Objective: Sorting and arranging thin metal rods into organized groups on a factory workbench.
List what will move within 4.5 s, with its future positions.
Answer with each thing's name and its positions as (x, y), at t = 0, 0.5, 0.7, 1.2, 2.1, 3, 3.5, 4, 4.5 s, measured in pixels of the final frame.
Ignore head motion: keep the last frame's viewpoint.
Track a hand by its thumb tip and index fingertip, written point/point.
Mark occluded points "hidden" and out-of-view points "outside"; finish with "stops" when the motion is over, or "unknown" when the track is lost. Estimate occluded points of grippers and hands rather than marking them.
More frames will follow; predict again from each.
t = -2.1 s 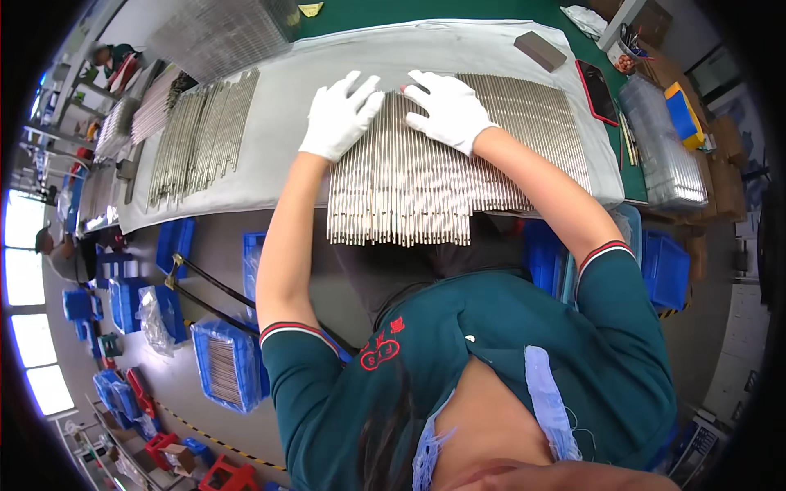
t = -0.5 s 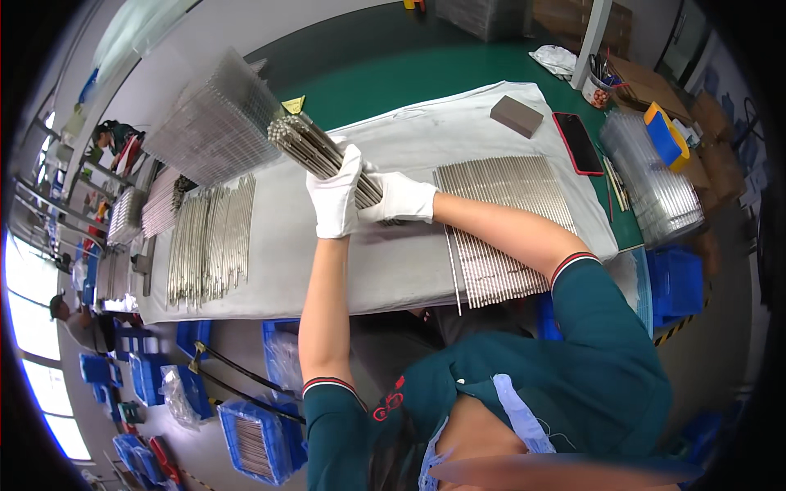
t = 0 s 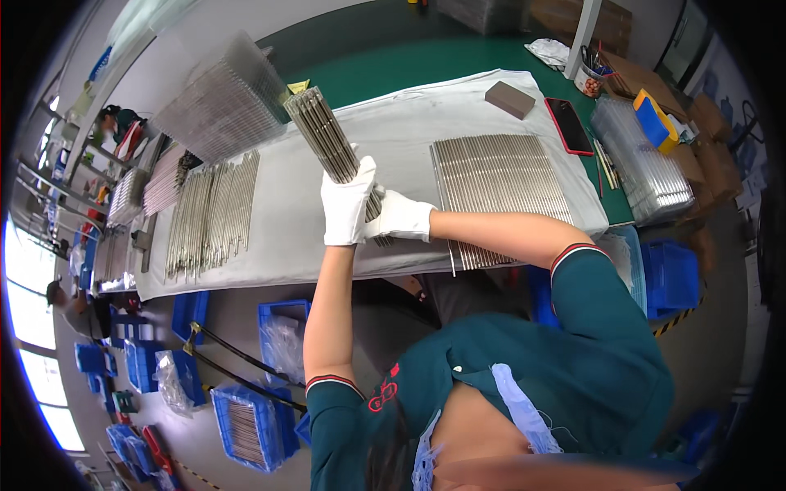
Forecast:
bunch of thin metal rods: (340, 162) (356, 224) (353, 223) stops
bunch of thin metal rods: (497, 196) (497, 196) (497, 196) (505, 200) (509, 221) (527, 212) (495, 90) (426, 126) (449, 175)
left hand: (370, 161)/(353, 148) (379, 210)/(364, 171) (380, 212)/(351, 180) (449, 184)/(441, 156) (493, 169)/(480, 157) (548, 256)/(563, 245) (508, 54)/(497, 46) (460, 124)/(417, 87) (445, 136)/(425, 129)
right hand: (355, 227)/(356, 221) (362, 268)/(366, 278) (400, 235)/(385, 227) (504, 171)/(497, 146) (510, 169)/(503, 145) (548, 250)/(539, 208) (485, 77)/(479, 78) (420, 193)/(406, 162) (450, 200)/(445, 204)

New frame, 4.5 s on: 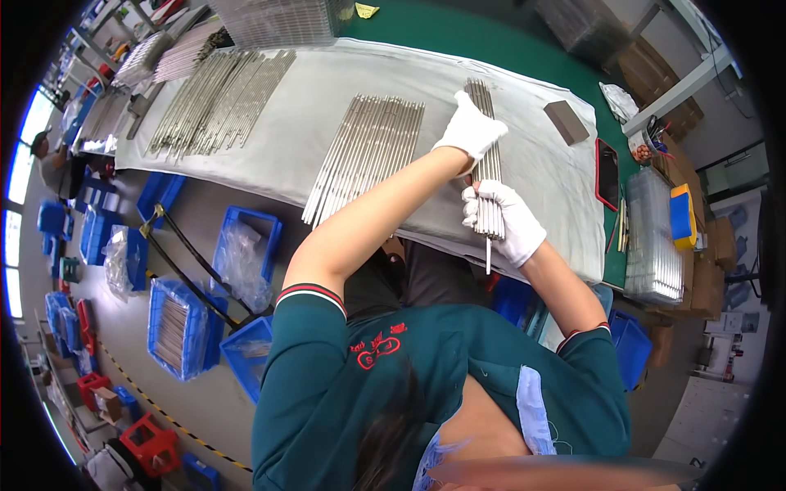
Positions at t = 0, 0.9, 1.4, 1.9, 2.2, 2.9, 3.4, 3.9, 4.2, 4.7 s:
bunch of thin metal rods: (365, 153) (376, 163) (364, 167) (360, 166) (360, 170) (373, 161) (373, 166) (394, 148) (415, 141) (423, 176)
bunch of thin metal rods: (486, 160) (464, 183) (471, 183) (485, 184) (484, 184) (523, 201) (518, 195) (425, 302) stops
left hand: (497, 123)/(480, 106) (445, 140)/(432, 105) (367, 157)/(384, 132) (357, 144)/(368, 119) (361, 147)/(371, 121) (477, 214)/(487, 174) (400, 159)/(403, 116) (371, 124)/(364, 112) (402, 122)/(392, 105) (445, 179)/(437, 151)
right hand: (476, 183)/(468, 184) (499, 213)/(500, 178) (441, 197)/(428, 161) (487, 216)/(475, 171) (444, 203)/(430, 166) (532, 238)/(521, 198) (525, 228)/(519, 181) (387, 124)/(359, 106) (422, 116)/(397, 99) (489, 193)/(463, 162)

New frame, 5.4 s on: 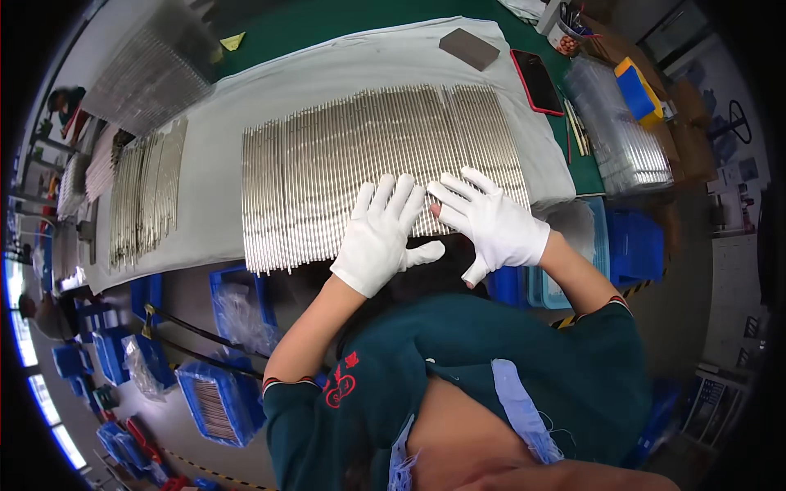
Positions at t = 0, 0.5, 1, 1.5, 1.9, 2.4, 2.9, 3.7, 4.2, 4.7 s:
bunch of thin metal rods: (454, 153) (464, 138) (473, 132) (476, 143) (472, 152) (450, 160) (425, 160) (386, 160) (362, 164) (343, 165)
left hand: (439, 250)/(416, 187) (454, 255)/(438, 191) (492, 251)/(500, 206) (525, 247)/(536, 217) (534, 241)/(527, 212) (416, 247)/(390, 187) (370, 261)/(345, 196) (332, 264)/(310, 206) (316, 274)/(289, 214) (314, 265)/(288, 210)
right hand: (464, 283)/(436, 203) (469, 192)/(438, 147) (422, 46)/(397, 68) (458, 42)/(432, 66) (469, 49)/(451, 65) (388, 148)/(371, 113) (388, 166)/(366, 133) (422, 238)/(394, 190) (370, 264)/(349, 208) (344, 264)/(320, 211)

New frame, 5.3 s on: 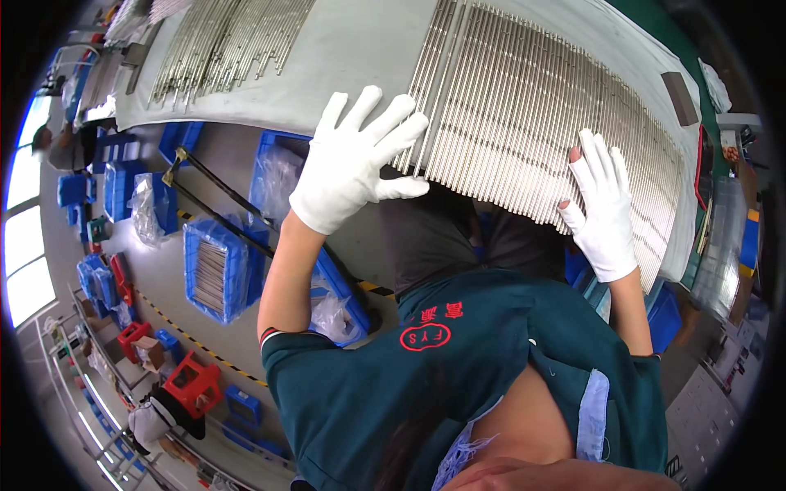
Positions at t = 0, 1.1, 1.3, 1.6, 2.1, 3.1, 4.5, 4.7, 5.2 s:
bunch of thin metal rods: (476, 108) (497, 116) (495, 115) (492, 116) (494, 108) (523, 112) hidden hidden hidden
bunch of thin metal rods: (610, 160) (620, 173) (619, 171) (618, 172) (625, 172) (638, 165) stops
gray-brown sanding block: (679, 98) (679, 98) (679, 98) (679, 98) (679, 98) (667, 82) (490, 104) (502, 124) (494, 95)
single thin metal rod: hidden hidden hidden hidden hidden (464, 106) (456, 168) stops
left hand: (425, 189)/(418, 117) (418, 188)/(401, 109) (452, 201)/(443, 115) (448, 200)/(468, 124) (437, 176)/(463, 133) (462, 106)/(472, 135) (452, 174)/(459, 172) (452, 193)/(462, 175) (450, 194)/(462, 170)
right hand: (557, 199)/(572, 146) (557, 199)/(571, 150) (556, 197)/(568, 148) (554, 198)/(568, 149) (551, 196)/(563, 146) (666, 94)/(677, 79) (497, 150)/(461, 107) (512, 155)/(477, 115) (511, 137)/(476, 90)

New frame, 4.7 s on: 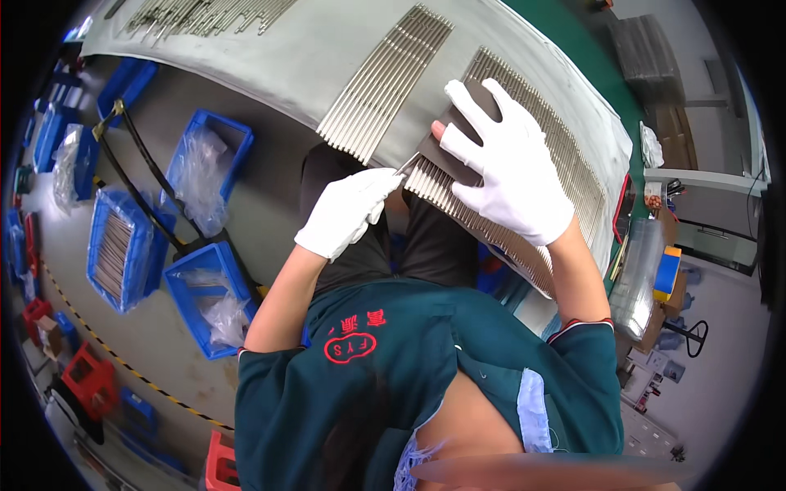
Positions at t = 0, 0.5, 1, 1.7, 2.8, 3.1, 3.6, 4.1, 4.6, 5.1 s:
gray-brown sanding block: (461, 133) (459, 105) (454, 106) (492, 163) (457, 123) (464, 134) (481, 156) (461, 116) (469, 142) (468, 116)
right hand: (457, 166)/(437, 121) (459, 149)/(442, 99) (451, 153)/(439, 102) (485, 206)/(473, 145) (455, 170)/(447, 111) (459, 168)/(453, 117) (472, 195)/(469, 134) (454, 153)/(448, 102) (465, 182)/(457, 123) (463, 159)/(458, 107)

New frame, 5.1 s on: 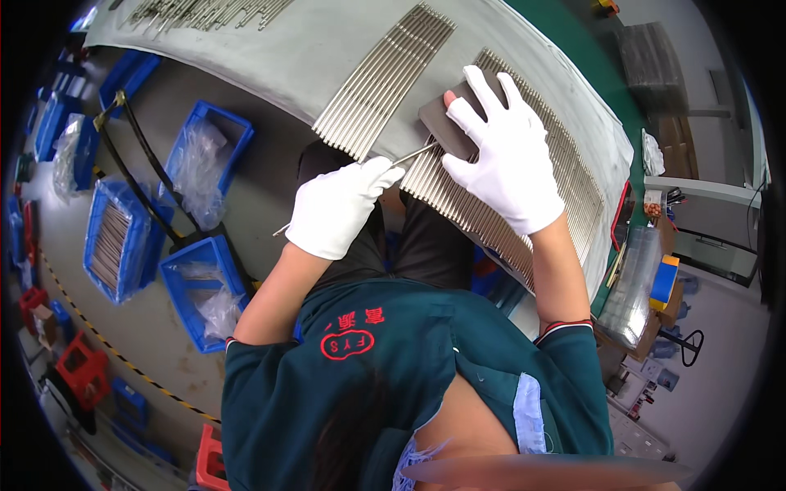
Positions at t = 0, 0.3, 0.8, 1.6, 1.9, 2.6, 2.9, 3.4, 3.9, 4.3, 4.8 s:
bunch of thin metal rods: hidden hidden hidden (489, 127) (489, 127) (489, 127) (471, 124) (477, 122) (475, 131) (487, 135) (513, 143)
bunch of thin metal rods: (569, 190) (569, 190) (569, 190) (569, 190) (565, 206) (553, 193) (552, 193) (549, 191) (556, 197) (560, 200) (570, 210)
gray-brown sanding block: (462, 117) (489, 174) (463, 142) (611, 155) stops
single thin metal rod: (381, 171) (378, 174) (375, 171) (207, 131) (413, 85) hidden hidden hidden hidden hidden hidden
left hand: (382, 184)/(385, 172) (384, 184)/(378, 175) (384, 180)/(381, 175) (243, 98)/(245, 79) (409, 93)/(440, 84) (391, 65)/(407, 39) (427, 102)/(447, 71) (399, 68)/(416, 35) (445, 128)/(473, 98) (430, 119)/(456, 97) (423, 115)/(446, 82)
right hand: (456, 160)/(453, 107) (480, 214)/(478, 154) (457, 176)/(453, 124) (593, 159)/(617, 134) (545, 207)/(566, 171) (546, 219)/(559, 185) (547, 220)/(559, 186) (548, 220)/(560, 186) (547, 218)/(558, 184) (545, 216)/(557, 185) (540, 215)/(555, 182)

